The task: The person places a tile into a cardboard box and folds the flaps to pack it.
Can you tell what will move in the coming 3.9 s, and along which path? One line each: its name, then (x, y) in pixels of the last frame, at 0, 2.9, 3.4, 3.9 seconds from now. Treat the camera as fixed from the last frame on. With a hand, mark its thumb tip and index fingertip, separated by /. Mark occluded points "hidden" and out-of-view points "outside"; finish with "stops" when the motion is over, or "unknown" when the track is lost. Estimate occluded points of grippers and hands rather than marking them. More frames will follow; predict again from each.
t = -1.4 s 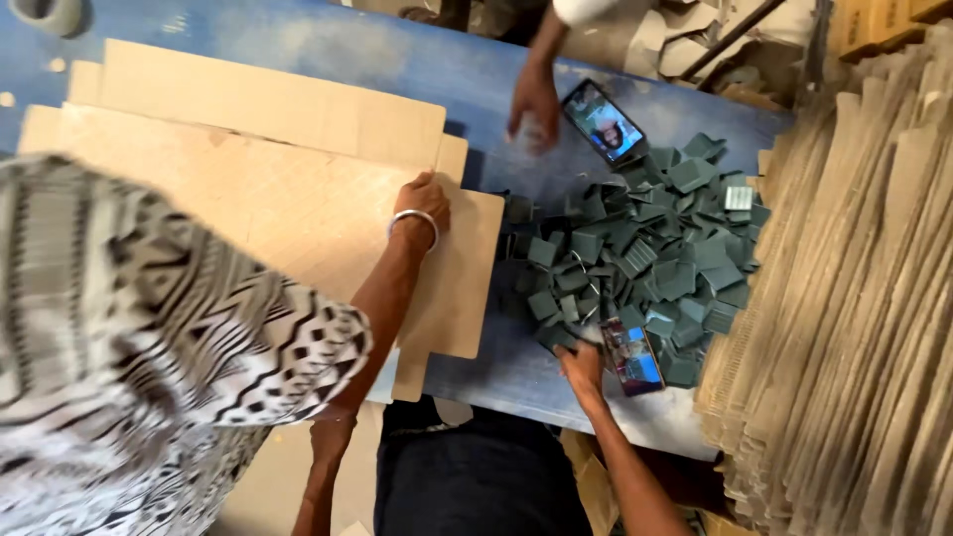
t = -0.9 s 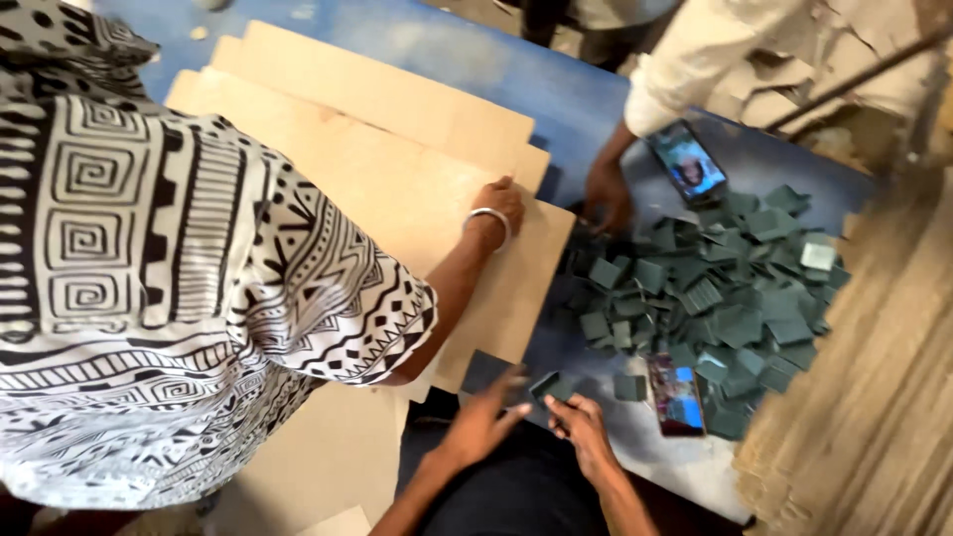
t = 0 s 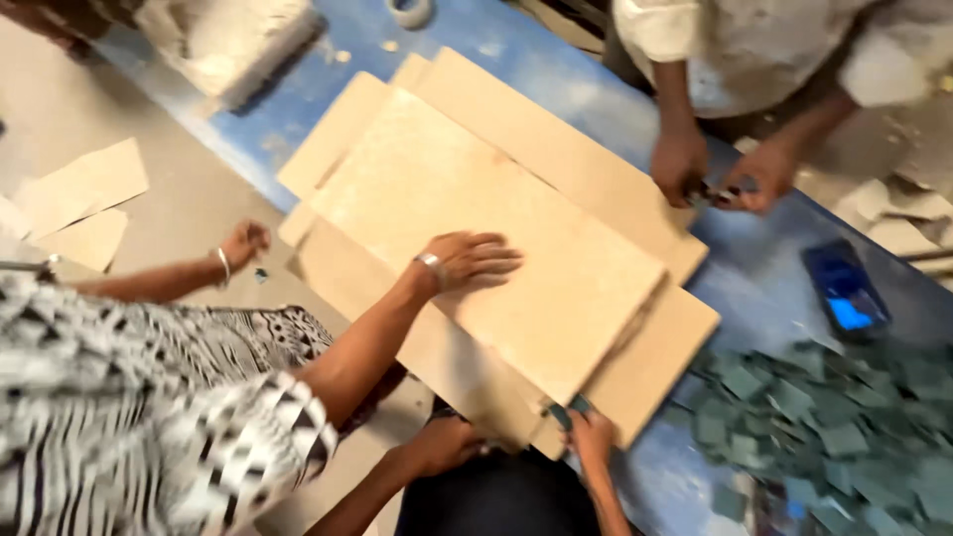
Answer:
die-cut cardboard box with yellow outside: (491, 253) (395, 237) (391, 241) (425, 248)
dark green plastic corner protector: (485, 447) (313, 230) hidden hidden
left hand: (479, 452)/(497, 441) (317, 229)/(322, 215) (330, 232)/(321, 219) (327, 242)/(316, 248)

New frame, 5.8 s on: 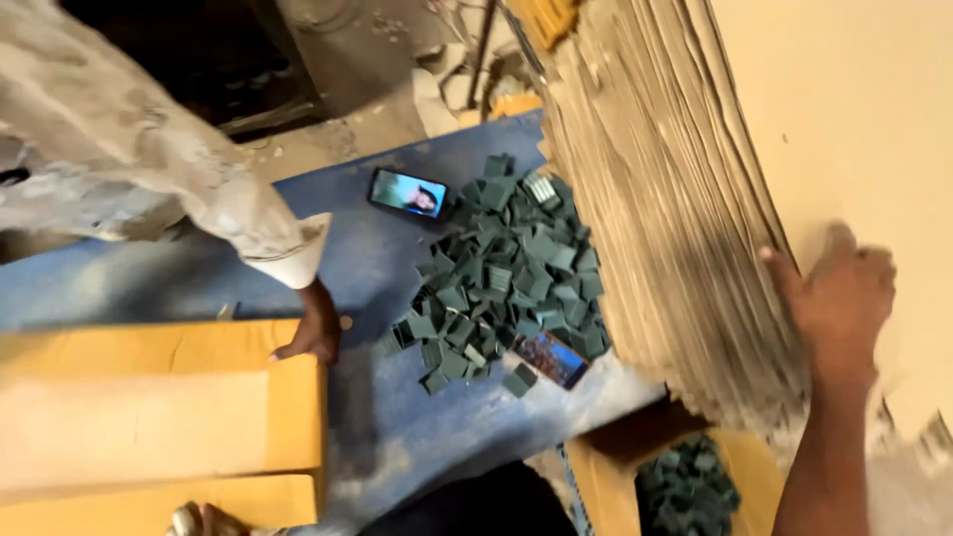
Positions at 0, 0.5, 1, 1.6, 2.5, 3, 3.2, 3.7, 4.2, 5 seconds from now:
die-cut cardboard box with yellow outside: (856, 164) (882, 211) outside outside outside outside outside outside stops
dark green plastic corner protector: hidden hidden hidden hidden hidden hidden hidden (462, 399) (433, 504) outside
dark green plastic corner protector: (520, 381) (520, 381) (520, 381) (520, 381) (520, 381) (520, 381) (520, 381) (520, 381) (520, 381) (501, 405)
right hand: (768, 255)/(841, 242) (759, 290)/(825, 268) unknown

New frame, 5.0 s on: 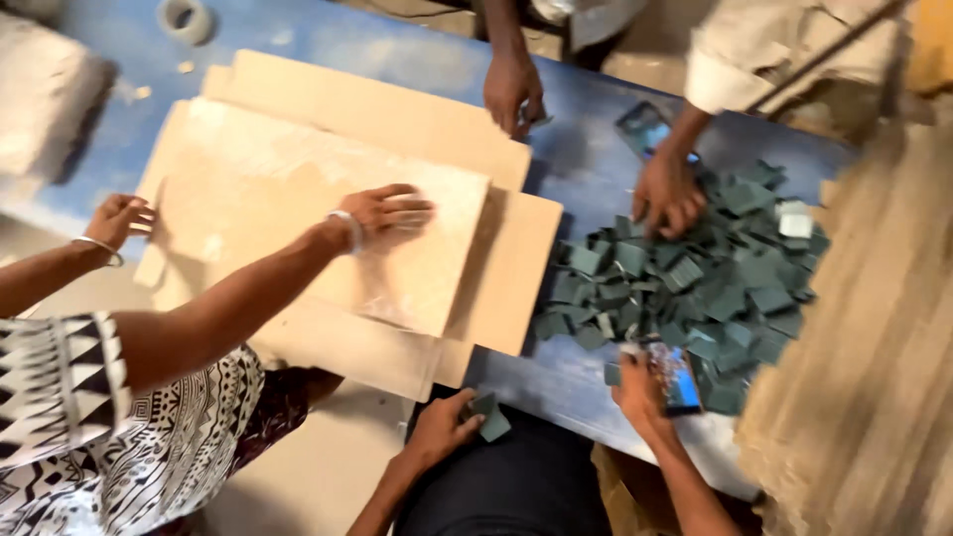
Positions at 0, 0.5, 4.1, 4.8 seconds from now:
die-cut cardboard box with yellow outside: (343, 223) (343, 223) (258, 273) (262, 259)
dark green plastic corner protector: (490, 418) (478, 399) hidden hidden
dark green plastic corner protector: (615, 374) (547, 424) hidden hidden
left hand: (480, 418)/(475, 395) (473, 400)/(475, 387) (179, 298)/(174, 303) unknown
right hand: (622, 391)/(624, 359) (526, 435)/(536, 431) (489, 359)/(495, 365) (460, 366)/(451, 368)

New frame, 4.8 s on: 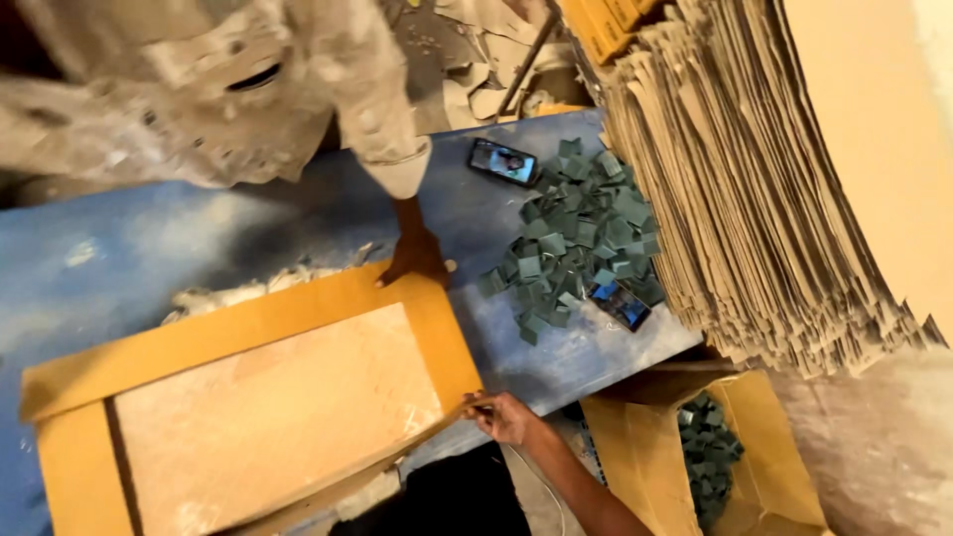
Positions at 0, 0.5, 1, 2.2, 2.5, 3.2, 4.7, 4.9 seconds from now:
die-cut cardboard box with yellow outside: (261, 417) (292, 379) (270, 315) (57, 28) (57, 28) (57, 28) hidden hidden
die-cut cardboard box with yellow outside: (879, 149) (879, 149) (870, 121) (767, 137) (510, 191) (266, 431) (243, 445) (243, 445)
right hand: (475, 391)/(468, 399) (513, 362)/(494, 363) (825, 200)/(894, 171) (753, 373)/(747, 346) unknown

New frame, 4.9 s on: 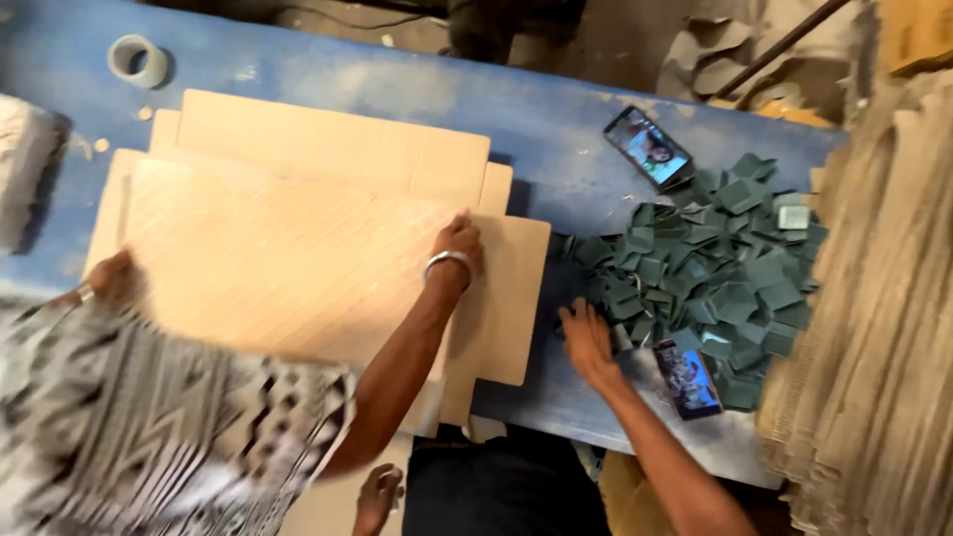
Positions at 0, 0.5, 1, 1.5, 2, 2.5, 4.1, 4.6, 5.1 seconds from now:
die-cut cardboard box with yellow outside: (320, 253) (320, 253) (320, 253) (320, 253) (320, 253) (320, 253) (334, 287) (364, 286) (357, 296)
dark green plastic corner protector: hidden (561, 388) (544, 421) (481, 447) (203, 357) (157, 317) (175, 333) hidden hidden
dark green plastic corner protector: hidden (575, 397) (571, 420) (579, 396) (531, 390) (494, 385) (454, 388) hidden hidden
left hand: (429, 408)/(422, 400) (473, 449)/(466, 421) (553, 415)/(550, 407) (476, 450)/(477, 438) (206, 359)/(219, 361) (162, 316)/(166, 329) (172, 342)/(173, 311) (184, 327)/(171, 308) (178, 326)/(170, 338)
right hand: (573, 334)/(566, 308) (567, 384)/(575, 377) (554, 422)/(561, 396) (575, 385)/(581, 359) unknown

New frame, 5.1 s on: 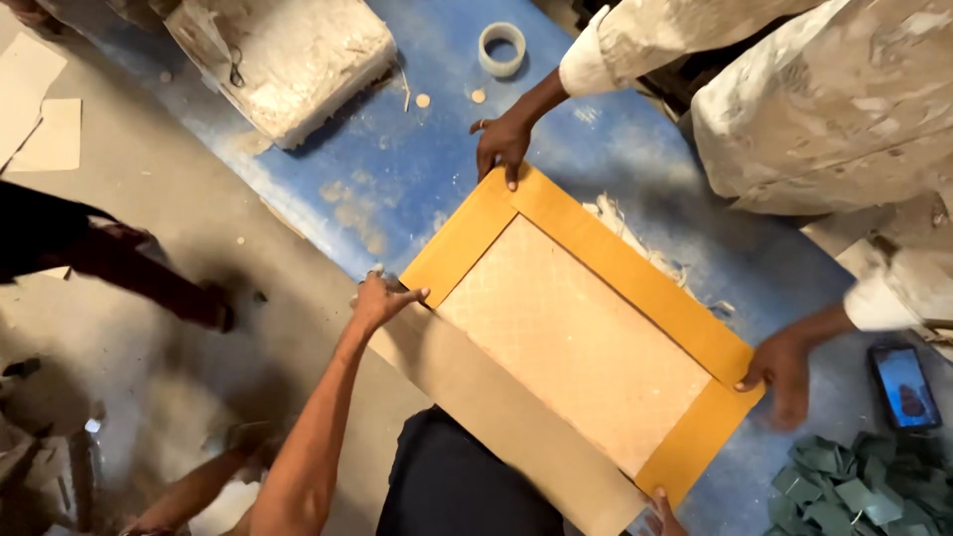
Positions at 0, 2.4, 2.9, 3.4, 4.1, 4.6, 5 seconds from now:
die-cut cardboard box with yellow outside: (566, 350) (724, 95) (724, 95) (724, 95) (724, 95) hidden hidden
die-cut cardboard box with yellow outside: hidden outside (859, 453) (552, 389) (511, 354) (503, 330) (494, 318)
left hand: (423, 293)/(398, 293) (588, 450)/(587, 412) (730, 530)/(680, 444) (441, 450)/(424, 429) (435, 427)/(412, 423) (529, 427)/(470, 428) (511, 418)/(451, 418)
right hand: (670, 502)/(651, 501) outside outside outside/(510, 509) (558, 448)/(568, 410) (548, 485)/(558, 451) outside

